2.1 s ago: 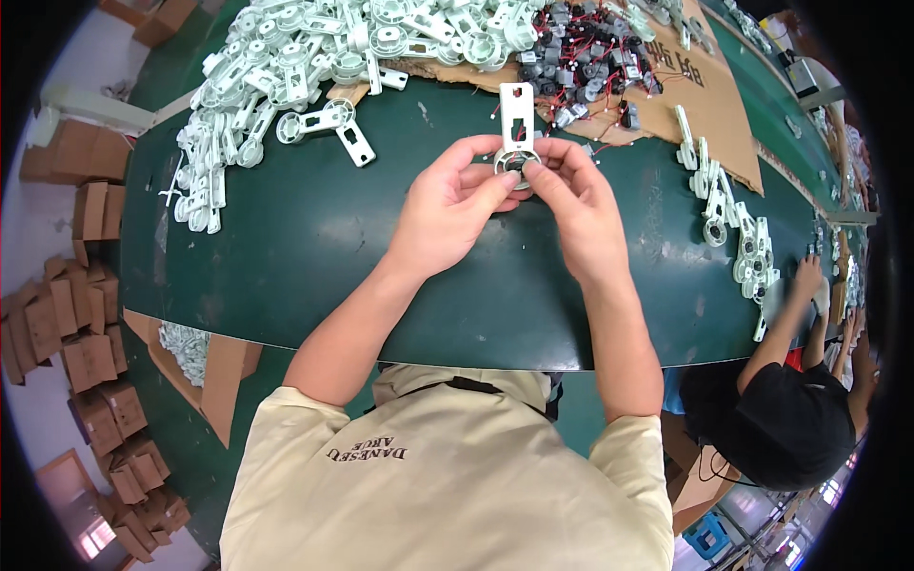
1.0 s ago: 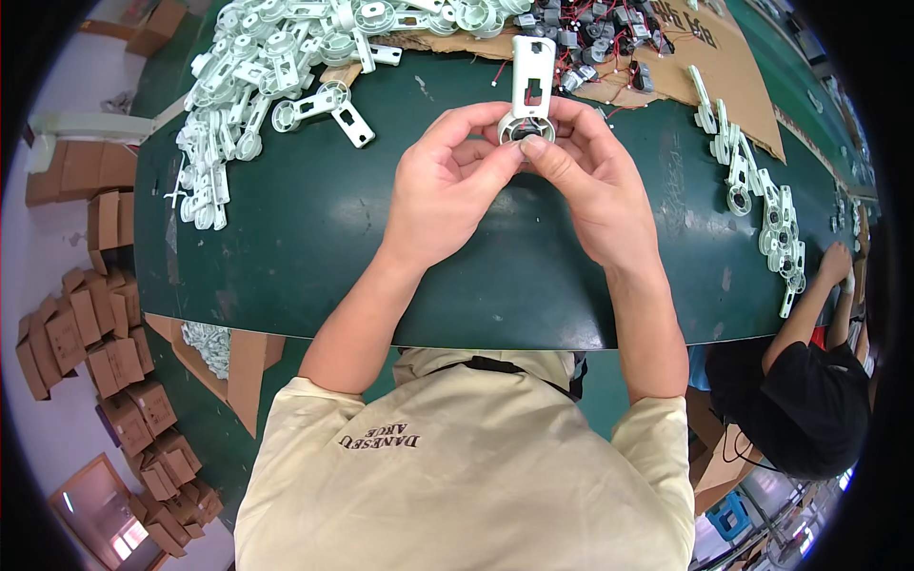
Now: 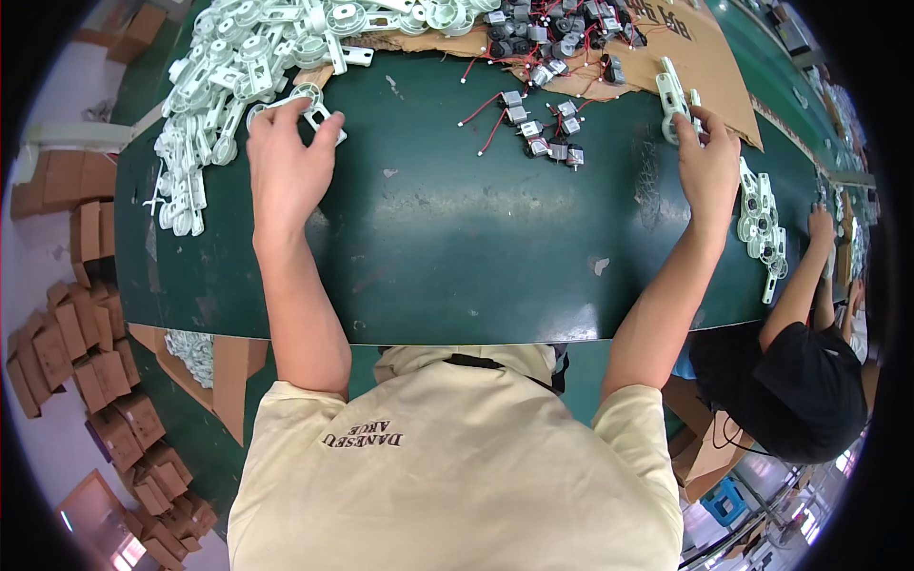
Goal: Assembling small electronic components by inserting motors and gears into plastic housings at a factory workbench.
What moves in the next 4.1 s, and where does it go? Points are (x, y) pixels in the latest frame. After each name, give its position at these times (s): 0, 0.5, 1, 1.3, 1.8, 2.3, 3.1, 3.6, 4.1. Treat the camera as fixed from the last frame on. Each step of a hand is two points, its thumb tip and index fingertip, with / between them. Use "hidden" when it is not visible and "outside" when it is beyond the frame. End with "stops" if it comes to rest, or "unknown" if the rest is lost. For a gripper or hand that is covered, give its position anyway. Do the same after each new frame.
pale green plastic housing: (673, 103) (664, 122) stops
pale green plastic housing: (323, 117) (323, 117) (360, 139) (353, 143) (402, 180) (462, 102) (479, 105) (479, 113) (477, 123)
pale green plastic housing: (274, 108) (340, 100) (325, 111) (327, 111) (340, 106) stops
small wired gear motor: (568, 114) (555, 112) (561, 119) (568, 123) (561, 125) (557, 137) (551, 158) stops
left hand: (336, 116)/(309, 99) (357, 108)/(347, 93) (323, 122)/(339, 97) (327, 125)/(324, 118) (412, 172)/(375, 157) (457, 139)/(473, 112) (480, 140)/(483, 104) (482, 137)/(486, 108) (485, 138)/(486, 112)
right hand: (676, 117)/(684, 111) (569, 146)/(561, 122) (586, 121)/(573, 109) (576, 148)/(580, 145) (561, 116)/(556, 122) (497, 141)/(505, 144) (508, 133)/(521, 136) (510, 139)/(522, 140) (505, 137)/(515, 135)

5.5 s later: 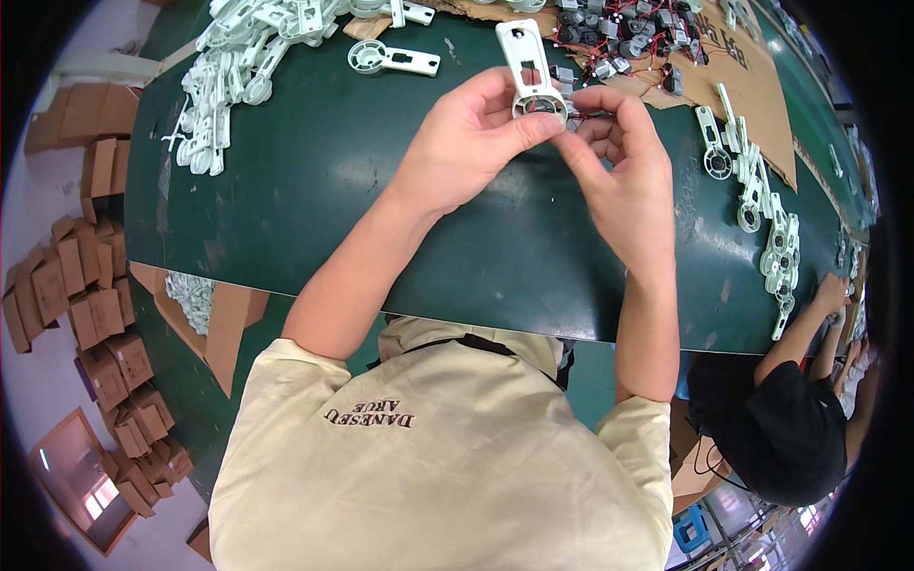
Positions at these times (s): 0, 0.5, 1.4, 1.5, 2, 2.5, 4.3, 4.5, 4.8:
pale green plastic housing: (531, 77) (526, 82) (585, 92) (585, 91) (572, 84) (736, 126) (726, 97) stops
pale green plastic housing: (393, 59) (393, 59) (393, 59) (393, 59) (393, 59) (421, 57) (534, 88) stops
small wired gear motor: (568, 114) (543, 116) (561, 127) (560, 127) (556, 117) hidden (740, 112) stops
small wired gear motor: hidden hidden hidden hidden hidden (618, 130) (605, 150) stops
left hand: (550, 118)/(554, 86) (548, 119)/(553, 94) (553, 138)/(554, 96) (555, 138)/(556, 95) (558, 135)/(555, 99) (425, 65)/(419, 36) (525, 98)/(541, 86) (536, 109)/(540, 91) (536, 109)/(542, 86)
right hand: (564, 130)/(575, 104) (562, 124)/(567, 100) (580, 117)/(571, 99) (582, 117)/(569, 99) (561, 117)/(562, 95) (732, 127)/(741, 128) (567, 126)/(580, 128) stops

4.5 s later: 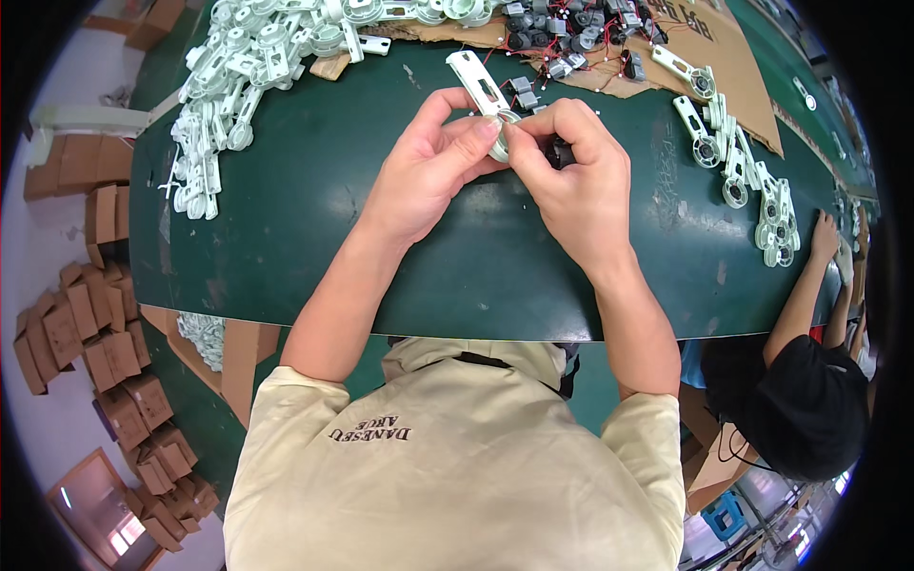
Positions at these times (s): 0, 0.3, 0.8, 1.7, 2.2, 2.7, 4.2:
pale green plastic housing: (486, 103) (485, 102) (490, 104) (452, 89) (496, 96) (488, 89) (527, 98)
small wired gear motor: (561, 151) (567, 151) (570, 152) (537, 139) (526, 125) (510, 122) (523, 133)
left hand: (486, 122)/(493, 102) (487, 121)/(494, 97) (489, 122)/(498, 100) (453, 97)/(460, 82) (502, 134)/(499, 104) (493, 124)/(503, 104) (513, 149)/(513, 107)
right hand: (516, 136)/(532, 135) (519, 133)/(534, 134) (523, 132)/(541, 137) (521, 150)/(525, 115) (524, 139)/(528, 115) (511, 142)/(527, 110) (536, 118)/(529, 102)

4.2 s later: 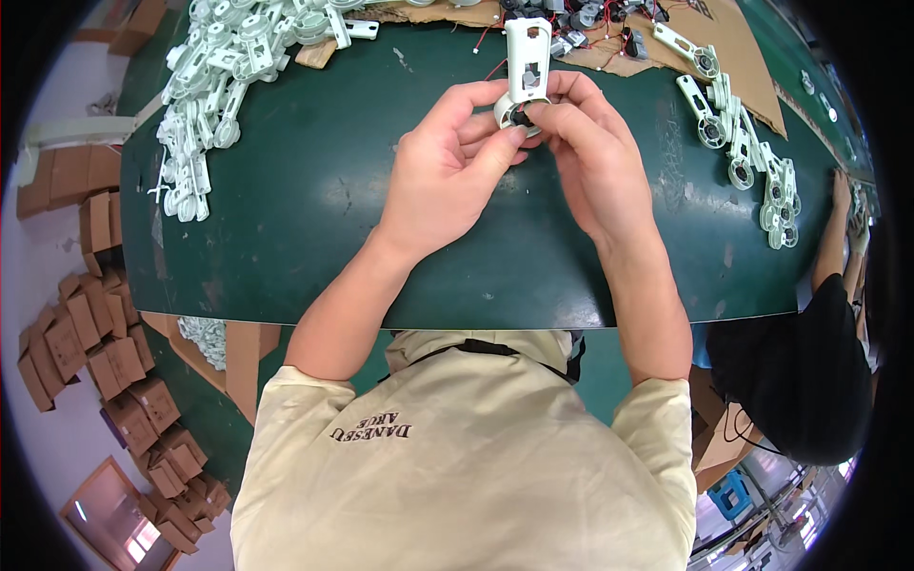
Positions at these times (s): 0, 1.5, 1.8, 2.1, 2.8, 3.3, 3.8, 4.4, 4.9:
pale green plastic housing: (526, 77) (700, 76) (673, 62) stops
pale green plastic housing: hidden hidden hidden (362, 36) (411, 49) (480, 69) (503, 78) (505, 82) (460, 67)
pale green plastic housing: hidden hidden hidden (366, 75) (364, 88) (363, 97) stops
small wired gear motor: (523, 114) hidden (687, 80) stops
small wired gear motor: hidden (589, 123) (585, 125) (586, 113) (616, 102) (569, 134) (567, 134) (573, 132) (554, 117)
left hand: (514, 131)/(511, 87) (400, 49)/(389, 28) (364, 8)/outside (373, 89)/(350, 75) (399, 82)/(386, 55) (466, 92)/(492, 70) (498, 104)/(502, 80) (508, 111)/(511, 89) (463, 81)/(463, 68)
right hand: (538, 98)/(528, 81) (704, 89)/(720, 82) (592, 135)/(585, 108) (584, 114)/(579, 92) (611, 69)/(607, 58) (527, 102)/(528, 98) (525, 115)/(535, 120) (531, 113)/(539, 116) (527, 131)/(530, 100)

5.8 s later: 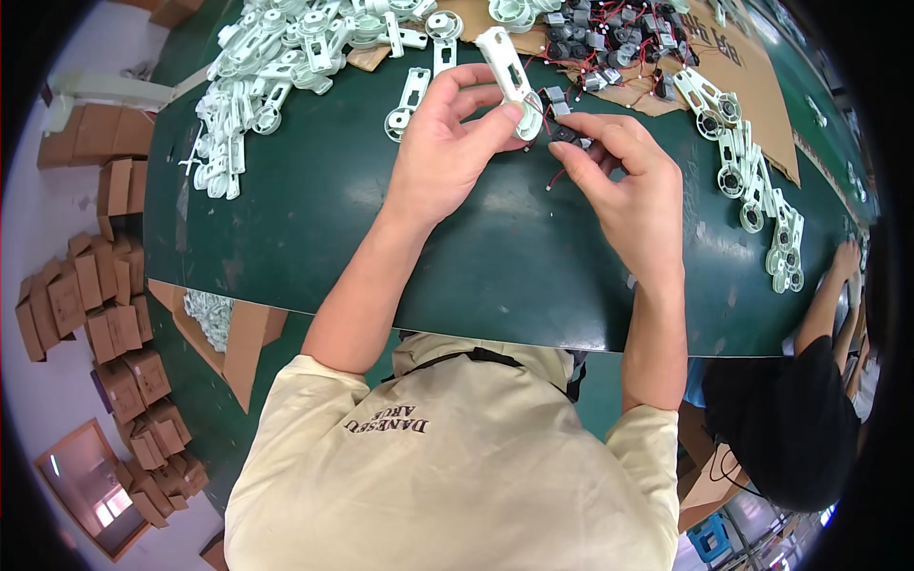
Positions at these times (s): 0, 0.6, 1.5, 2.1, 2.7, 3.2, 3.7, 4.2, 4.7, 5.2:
pale green plastic housing: (511, 83) (536, 96) (525, 92) (541, 88) (562, 95) (550, 91) (730, 111) (697, 160) stops
pale green plastic housing: (407, 104) (407, 104) (407, 104) (407, 104) (407, 104) (407, 104) (410, 101) (449, 61) (526, 85) (532, 92)
small wired gear motor: (567, 136) (554, 129) (532, 127) (545, 125) (566, 132) (560, 128) (726, 136) (713, 174) stops
small wired gear motor: (591, 159) (591, 159) (591, 159) (591, 159) (591, 159) (591, 159) (591, 159) (595, 154) (600, 143) (601, 158)
left hand: (507, 101)/(502, 75) (537, 131)/(535, 106) (533, 132)/(539, 98) (538, 133)/(541, 100) (550, 151)/(551, 107) (547, 153)/(541, 94) (426, 114)/(393, 89) (463, 92)/(445, 74) (511, 108)/(534, 92) (535, 127)/(533, 95)
right hand: (564, 150)/(573, 123) (559, 143)/(563, 120) (555, 136)/(556, 120) (563, 128)/(561, 115) (570, 124)/(565, 108) (558, 127)/(558, 105) (722, 124)/(721, 116) (586, 165)/(583, 153) (579, 127)/(570, 119) (565, 130)/(581, 134)

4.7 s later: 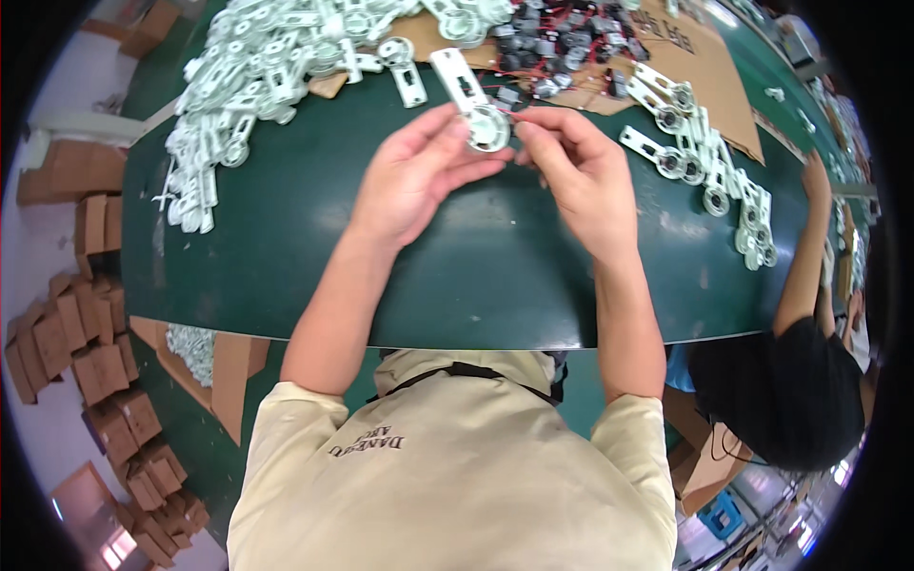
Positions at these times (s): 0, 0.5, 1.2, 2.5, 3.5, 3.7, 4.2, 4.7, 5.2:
pale green plastic housing: (471, 100) (477, 106) (476, 112) (471, 106) (470, 104) (467, 113) (502, 107) (514, 112) (495, 111)
small wired gear motor: (550, 147) (550, 162) (559, 161) (526, 138) (485, 136) (480, 143) (498, 137) (500, 143) (506, 141)
left hand: (459, 124)/(481, 105) (483, 140)/(480, 109) (492, 152)/(480, 110) (476, 132)/(457, 92) (482, 148)/(479, 110) (480, 146)/(484, 121) (492, 154)/(490, 112) (500, 156)/(493, 122) (492, 154)/(490, 121)
right hand: (526, 134)/(517, 127) (513, 139)/(528, 141) (514, 138)/(513, 132) (517, 158)/(521, 130) (505, 155)/(509, 129) (501, 158)/(504, 138) (501, 138)/(506, 115) (519, 136)/(505, 117) (509, 141)/(507, 117)

